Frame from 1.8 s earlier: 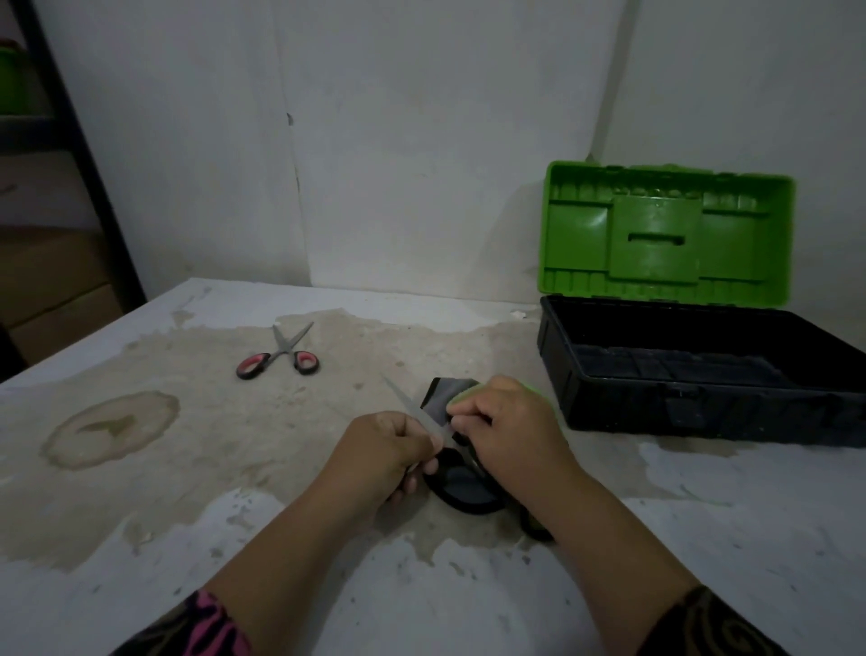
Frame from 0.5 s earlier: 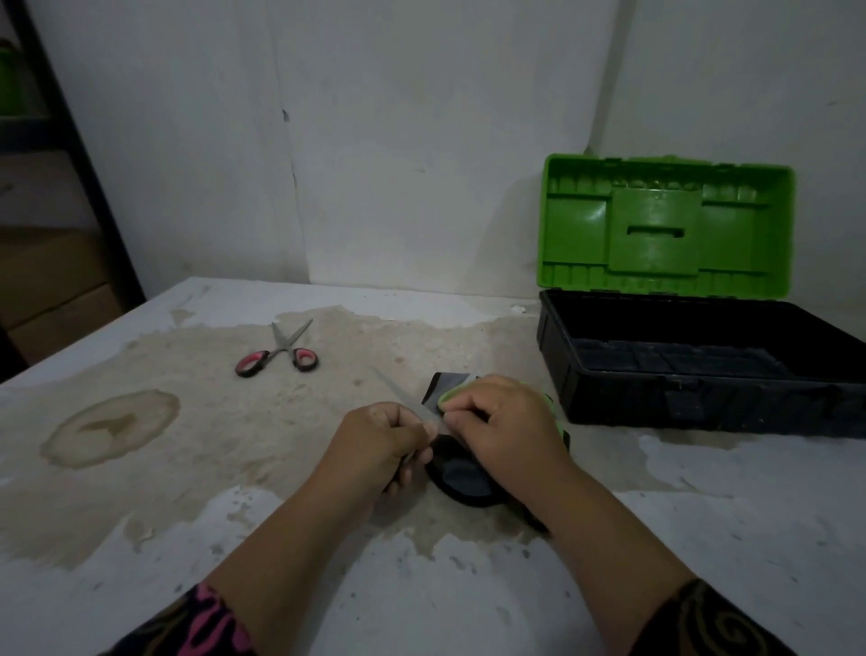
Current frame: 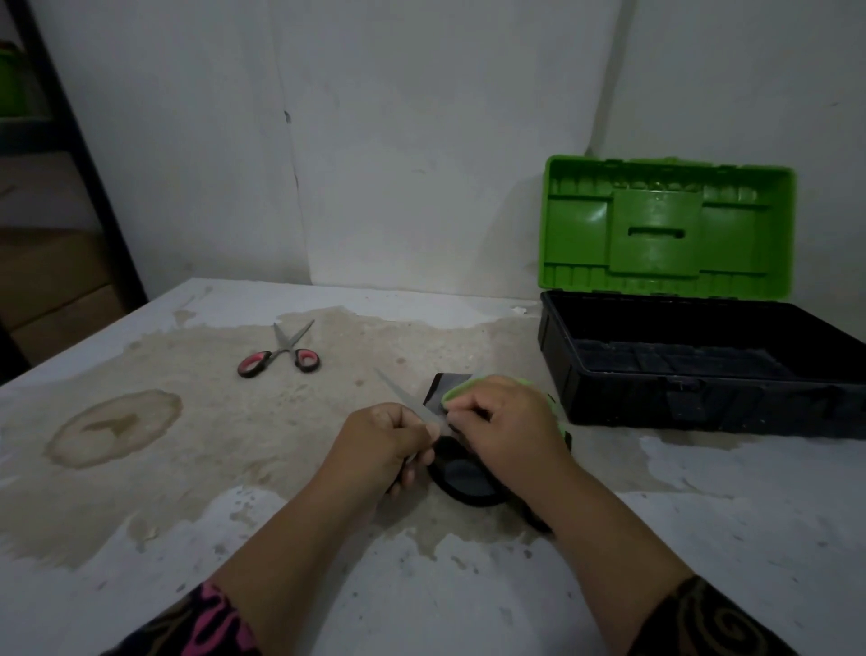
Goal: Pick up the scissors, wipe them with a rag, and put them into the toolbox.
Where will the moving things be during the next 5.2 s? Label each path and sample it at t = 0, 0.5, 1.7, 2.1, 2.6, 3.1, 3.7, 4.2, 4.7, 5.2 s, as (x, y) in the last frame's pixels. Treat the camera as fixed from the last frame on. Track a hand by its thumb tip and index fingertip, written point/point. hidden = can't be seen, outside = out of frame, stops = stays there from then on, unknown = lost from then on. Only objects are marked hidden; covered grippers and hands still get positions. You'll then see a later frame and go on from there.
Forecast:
orange and black handled scissors: (440, 426) (448, 428) (405, 400) (432, 421) (438, 424) (436, 424) (437, 426) (426, 393) (422, 393) (435, 419)
green and gray rag: (476, 460) (505, 436) (494, 461) (505, 450) (493, 455) (491, 456) (492, 449) (502, 454) (497, 454) (489, 456)
left hand: (434, 424)/(427, 448) (442, 427)/(430, 455) (402, 393)/(423, 395) (423, 401)/(416, 431) (429, 410)/(422, 432) (429, 411)/(421, 434) (428, 413)/(422, 435) (404, 405)/(413, 395) (416, 401)/(418, 417) (435, 421)/(423, 443)
right hand: (453, 409)/(446, 413) (523, 364)/(523, 366) (454, 428)/(449, 417) (482, 396)/(472, 392) (458, 400)/(452, 399) (453, 409)/(445, 407) (477, 386)/(472, 391) (474, 367)/(467, 402) (470, 405)/(462, 413) (476, 395)/(465, 376)

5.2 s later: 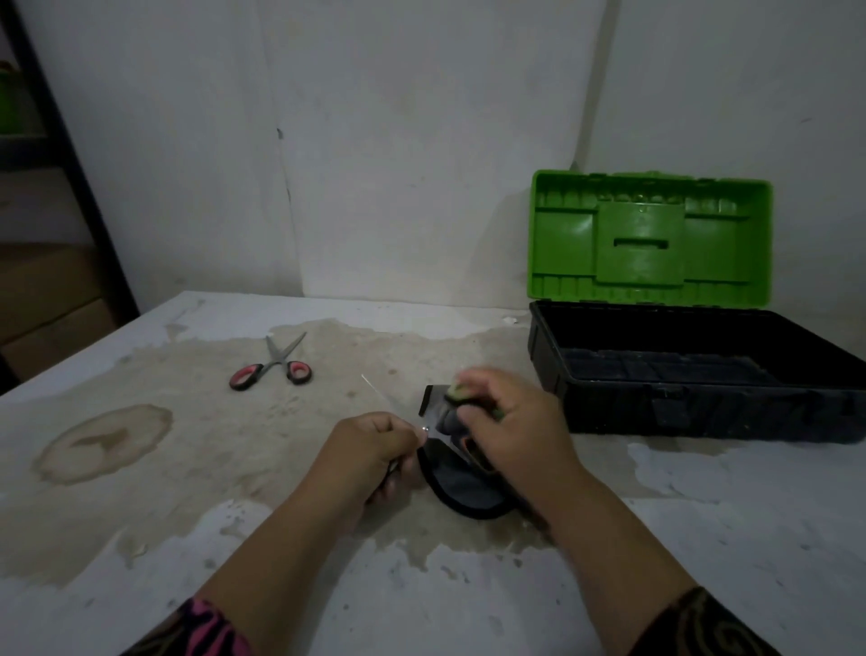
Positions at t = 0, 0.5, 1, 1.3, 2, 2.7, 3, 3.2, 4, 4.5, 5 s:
orange and black handled scissors: (425, 429) (433, 431) (435, 434) (430, 428) (438, 438) (418, 389) (393, 398) (390, 408) (427, 436) (423, 424) (431, 426)
green and gray rag: (478, 465) (477, 468) (479, 464) (499, 444) (494, 444) (484, 465) (490, 468) (493, 447) (481, 470) (491, 438) (487, 469)
left hand: (425, 431)/(413, 454) (428, 433)/(420, 456) (430, 439)/(420, 457) (426, 430)/(414, 452) (434, 437)/(423, 459) (394, 402)/(415, 399) (387, 393)/(413, 398) (381, 393)/(390, 412) (420, 416)/(423, 442) (416, 407)/(417, 441) (430, 417)/(429, 442)
right hand: (465, 404)/(453, 387) (447, 406)/(444, 406) (460, 399)/(457, 403) (516, 363)/(516, 369) (502, 373)/(499, 383) (451, 422)/(459, 409) (445, 439)/(441, 427) (503, 399)/(505, 382) (444, 405)/(439, 408) (507, 368)/(509, 364) (431, 416)/(439, 438)

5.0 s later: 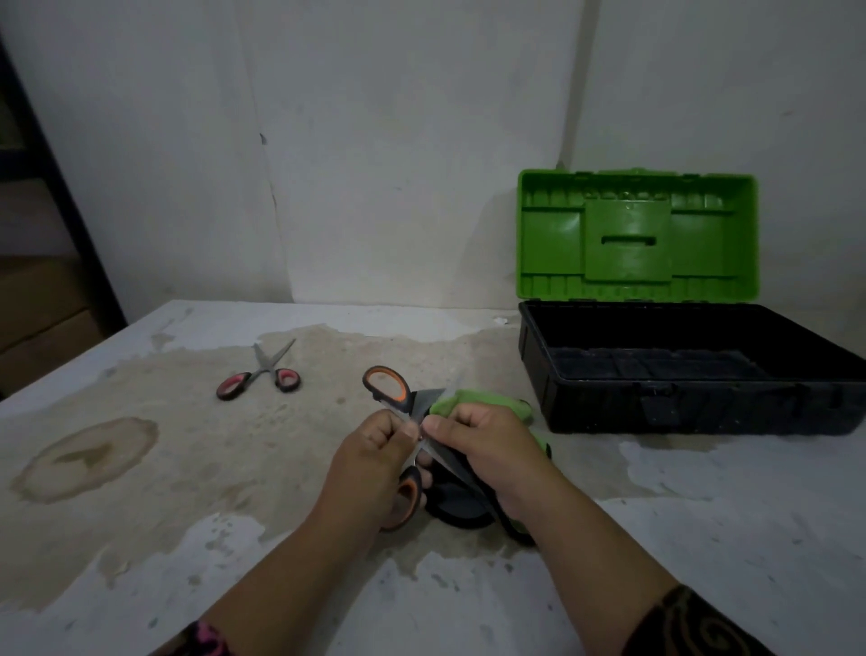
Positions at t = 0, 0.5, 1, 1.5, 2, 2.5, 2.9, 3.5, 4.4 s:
orange and black handled scissors: (418, 431) (429, 436) (406, 425) (407, 427) (393, 415) (360, 392) (383, 392) (437, 350) (411, 349)
green and gray rag: (476, 473) (478, 459) (476, 456) (465, 482) (461, 479) (458, 481) (460, 483) (461, 485) (474, 477)
left hand: (417, 422)/(416, 448) (425, 421)/(424, 445) (399, 411)/(391, 442) (399, 408)/(395, 440) (381, 401)/(375, 433) (350, 389)/(352, 399) (376, 390)/(382, 394) (411, 413)/(428, 422) (408, 413)/(426, 420)
right hand: (418, 421)/(427, 443) (445, 401)/(451, 410) (453, 405)/(456, 414) (411, 442)/(426, 459) (424, 442)/(430, 453) (419, 415)/(459, 455) (409, 427)/(409, 444) (448, 387)/(440, 409) (439, 410)/(436, 389)

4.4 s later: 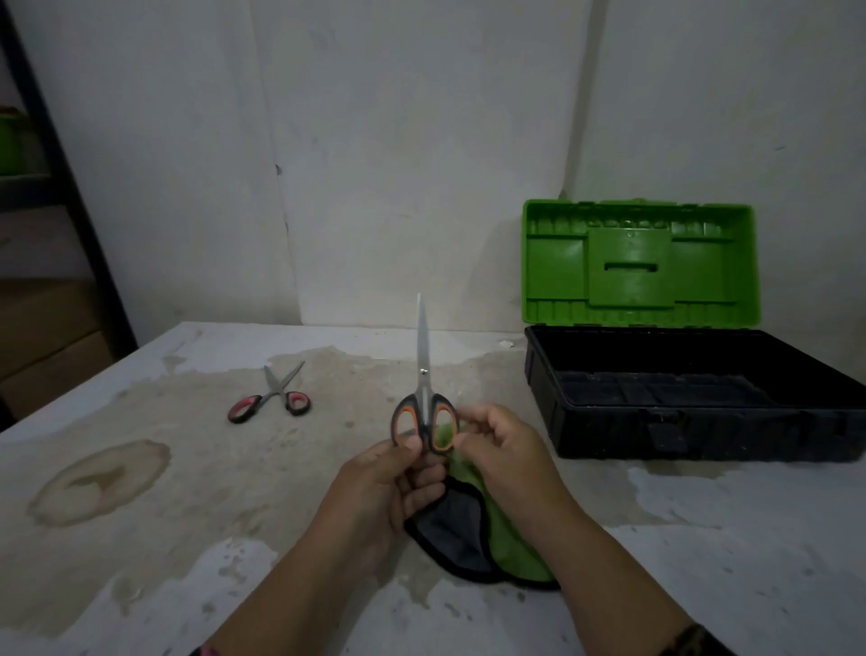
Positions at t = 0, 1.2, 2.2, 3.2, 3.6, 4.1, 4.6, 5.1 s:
orange and black handled scissors: (424, 375) (768, 342) hidden hidden hidden hidden hidden hidden
pink and black handled scissors: (276, 392) (276, 392) (276, 392) (278, 392) (329, 410) (395, 422) (404, 442) (422, 451)
green and gray rag: (484, 519) (484, 519) (484, 519) (453, 476) (449, 485) (472, 498) (481, 486) (464, 504)
left hand: (421, 438)/(439, 445) (700, 493)/(656, 451) (612, 442)/(616, 424) (267, 398)/(260, 398) (320, 424)/(317, 425) (390, 448)/(389, 431) (400, 441)/(400, 466) (419, 444)/(412, 474)
right hand: (450, 435)/(448, 414) (762, 345)/(767, 350) (650, 369)/(644, 379) (405, 454)/(406, 451) (434, 425)/(433, 407) (442, 431)/(436, 426) (496, 403)/(490, 393) (436, 422)/(430, 423)

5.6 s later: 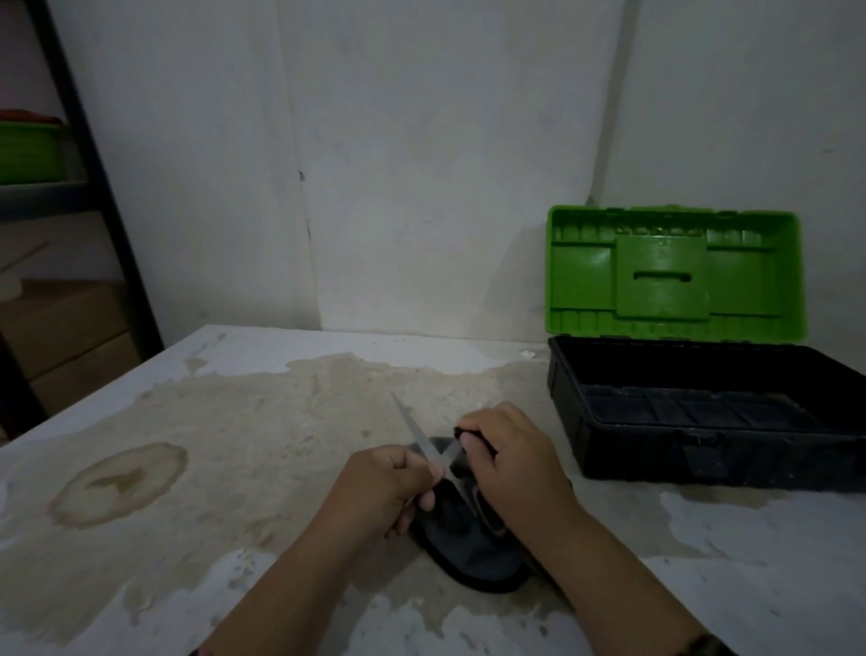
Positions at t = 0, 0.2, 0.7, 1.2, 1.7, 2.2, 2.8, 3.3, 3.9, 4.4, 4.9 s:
pink and black handled scissors: (442, 467) (443, 469) (441, 470) (438, 470) (430, 460) (437, 427) (385, 433) (438, 462) (443, 466) (438, 470) (434, 470)
green and gray rag: (487, 525) (485, 526) (493, 522) (491, 521) (506, 514) (493, 515) (494, 508) (500, 526) (500, 521) (500, 524) (504, 514)
left hand: (439, 463)/(428, 495) (438, 465)/(429, 496) (434, 463)/(428, 495) (436, 462)/(430, 495) (426, 457)/(417, 491) (404, 436)/(417, 437) (387, 424)/(412, 435) (429, 456)/(423, 484) (430, 457)/(430, 483) (430, 455)/(425, 480) (425, 461)/(423, 481)
right hand: (467, 430)/(457, 430) (458, 443)/(449, 441) (447, 455)/(442, 456) (446, 455)/(439, 457) (493, 432)/(481, 431) (464, 449)/(451, 441) (487, 452)/(469, 443) (449, 454)/(438, 449) (454, 445)/(444, 443) (448, 444)/(441, 446) (444, 454)/(433, 449)

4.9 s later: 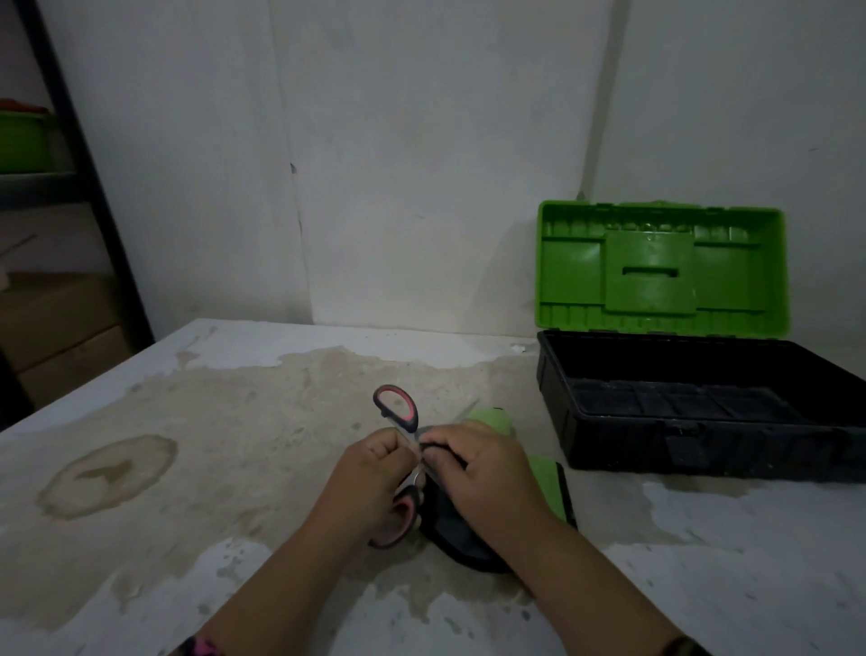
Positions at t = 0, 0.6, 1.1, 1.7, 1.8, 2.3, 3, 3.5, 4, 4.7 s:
pink and black handled scissors: (419, 459) (420, 453) (426, 462) (409, 425) (405, 424) (409, 438) (424, 459) (424, 461) (426, 460) (437, 455)
left hand: (414, 452)/(411, 471) (414, 443)/(412, 465) (419, 446)/(417, 474) (407, 436)/(405, 432) (403, 431)/(394, 435) (408, 443)/(394, 469) (425, 462)/(411, 482) (429, 460)/(411, 481) (426, 461)/(410, 481) (437, 458)/(422, 480)
right hand: (431, 445)/(421, 440) (432, 446)/(421, 441) (488, 401)/(480, 399) (453, 409)/(451, 443) (441, 420)/(447, 444) (481, 412)/(482, 434) (433, 445)/(428, 442) (431, 453)/(425, 450) (457, 425)/(451, 426) (449, 435)/(447, 433)

